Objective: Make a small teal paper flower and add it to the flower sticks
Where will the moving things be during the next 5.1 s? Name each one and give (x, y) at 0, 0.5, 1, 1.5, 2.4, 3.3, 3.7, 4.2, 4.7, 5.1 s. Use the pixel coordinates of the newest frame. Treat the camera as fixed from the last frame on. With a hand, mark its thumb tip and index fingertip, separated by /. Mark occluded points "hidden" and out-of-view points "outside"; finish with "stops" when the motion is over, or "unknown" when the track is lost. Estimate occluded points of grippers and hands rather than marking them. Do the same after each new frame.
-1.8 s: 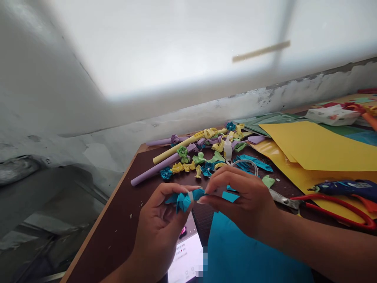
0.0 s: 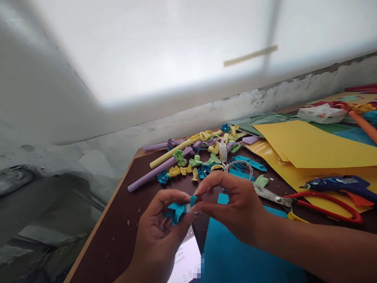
small teal paper flower: (182, 209) (184, 209) (184, 207) (189, 210) (187, 204) (185, 207) (186, 207) (192, 223) (193, 228) (192, 227)
left hand: (192, 211)/(184, 201) (192, 214)/(185, 203) (192, 212)/(186, 200) (201, 212)/(197, 203) (201, 204)/(195, 200) (186, 210)/(190, 196) (187, 212)/(193, 197) (195, 215)/(202, 216) (194, 216)/(200, 222) (191, 216)/(196, 223)
right hand: (189, 205)/(199, 196) (190, 213)/(198, 204) (191, 211)/(197, 201) (199, 208)/(205, 209) (198, 200)/(199, 195) (192, 200)/(198, 196) (201, 198)/(201, 201) (203, 210)/(209, 219) (203, 212)/(208, 218) (203, 207)/(210, 214)

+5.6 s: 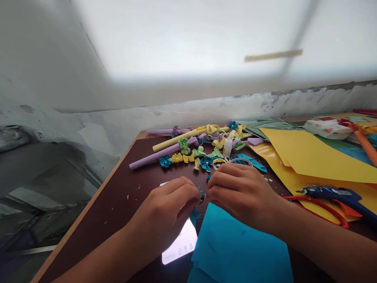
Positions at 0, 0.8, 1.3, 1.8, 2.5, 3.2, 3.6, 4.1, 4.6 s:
small teal paper flower: (197, 207) (194, 209) (191, 212) (190, 209) (193, 193) (189, 186) (192, 193) (196, 198) (195, 195)
left hand: (195, 198)/(199, 205) (192, 194)/(195, 206) (198, 191)/(197, 197) (205, 190)/(199, 194) (190, 196)/(201, 188) (205, 195)/(198, 183) (206, 200)/(199, 193) (205, 209)/(199, 197) (206, 205)/(198, 195)
right hand: (209, 191)/(212, 198) (208, 192)/(209, 199) (203, 204)/(206, 197) (198, 209)/(208, 203) (202, 188)/(203, 190) (205, 188)/(200, 189) (204, 195)/(202, 192) (204, 207)/(209, 201) (203, 206)/(204, 197)

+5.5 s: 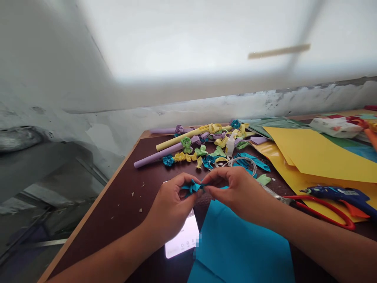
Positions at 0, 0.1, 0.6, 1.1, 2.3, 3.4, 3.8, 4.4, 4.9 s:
small teal paper flower: (194, 187) (194, 186) (190, 188) (197, 183) (197, 181) (198, 179) (195, 177) (202, 183) (196, 177)
left hand: (206, 191)/(202, 186) (204, 189)/(201, 185) (199, 190)/(199, 184) (195, 178)/(203, 175) (186, 183)/(186, 186) (187, 181)/(188, 178) (186, 180)/(189, 180) (189, 191)/(198, 194) (190, 183)/(189, 185)
right hand: (206, 188)/(201, 187) (207, 187)/(201, 186) (206, 184)/(197, 180) (209, 179)/(203, 179) (196, 205)/(199, 177) (209, 186)/(211, 178) (211, 186)/(205, 177) (210, 190)/(206, 176) (204, 189)/(203, 173)

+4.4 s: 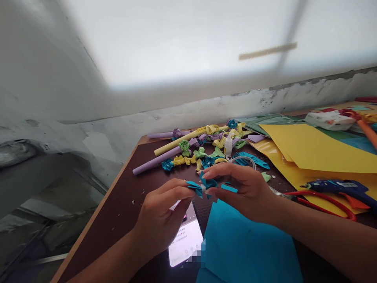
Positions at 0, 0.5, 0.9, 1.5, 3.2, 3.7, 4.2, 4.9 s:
small teal paper flower: (202, 186) (196, 180) (198, 183) (199, 188) (202, 187) (201, 183) (200, 186) (206, 201)
left hand: (190, 195)/(199, 198) (190, 187)/(190, 189) (191, 191)/(192, 192) (187, 196)/(193, 188) (187, 200)/(191, 187) (183, 189)/(189, 186) (188, 193)/(195, 194) (197, 193)/(201, 196)
right hand: (210, 193)/(206, 179) (205, 192)/(203, 176) (210, 189)/(207, 179) (211, 197)/(201, 187) (214, 193)/(207, 187) (214, 190)/(208, 179) (211, 192)/(203, 182) (208, 206)/(203, 197)

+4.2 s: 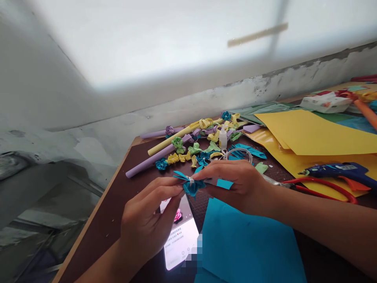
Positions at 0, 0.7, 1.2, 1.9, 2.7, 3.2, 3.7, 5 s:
small teal paper flower: (191, 184) (198, 200) (193, 212) (192, 192) (193, 178) stops
left hand: (179, 193)/(186, 194) (188, 192)/(193, 195) (192, 189)/(193, 201) (199, 170)/(197, 183) (192, 178)/(188, 177) (191, 180)/(185, 177) (191, 178)/(188, 171) (191, 182)/(192, 168)
right hand: (203, 190)/(193, 181) (200, 205)/(195, 196) (196, 206)/(191, 198) (200, 181)/(199, 183) (205, 165)/(205, 165) (210, 175)/(208, 175) (204, 182)/(195, 180) (203, 192)/(195, 175)

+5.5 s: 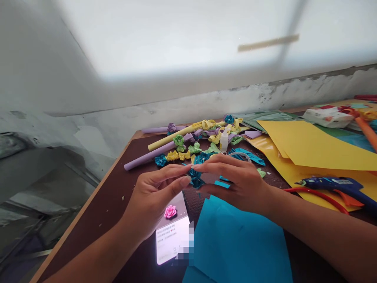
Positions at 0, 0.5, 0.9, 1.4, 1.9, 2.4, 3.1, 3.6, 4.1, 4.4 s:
small teal paper flower: (195, 177) (193, 172) (193, 171) (190, 172) (190, 174) (191, 178) (191, 180) (191, 185) stops
left hand: (189, 179)/(192, 167) (191, 177)/(191, 165) (193, 176)/(191, 164) (189, 175)/(189, 160) (195, 184)/(194, 164) (191, 186)/(192, 167) (190, 186)/(195, 171) (194, 193)/(198, 175) (191, 197)/(199, 179) (189, 196)/(197, 177)
right hand: (203, 191)/(196, 171) (199, 189)/(194, 181) (202, 181)/(197, 181) (200, 183)/(193, 181) (199, 179)/(194, 179) (204, 185)/(194, 176) (202, 180)/(201, 181) (201, 187)/(203, 190) (202, 177)/(197, 163) (200, 176)/(199, 168)

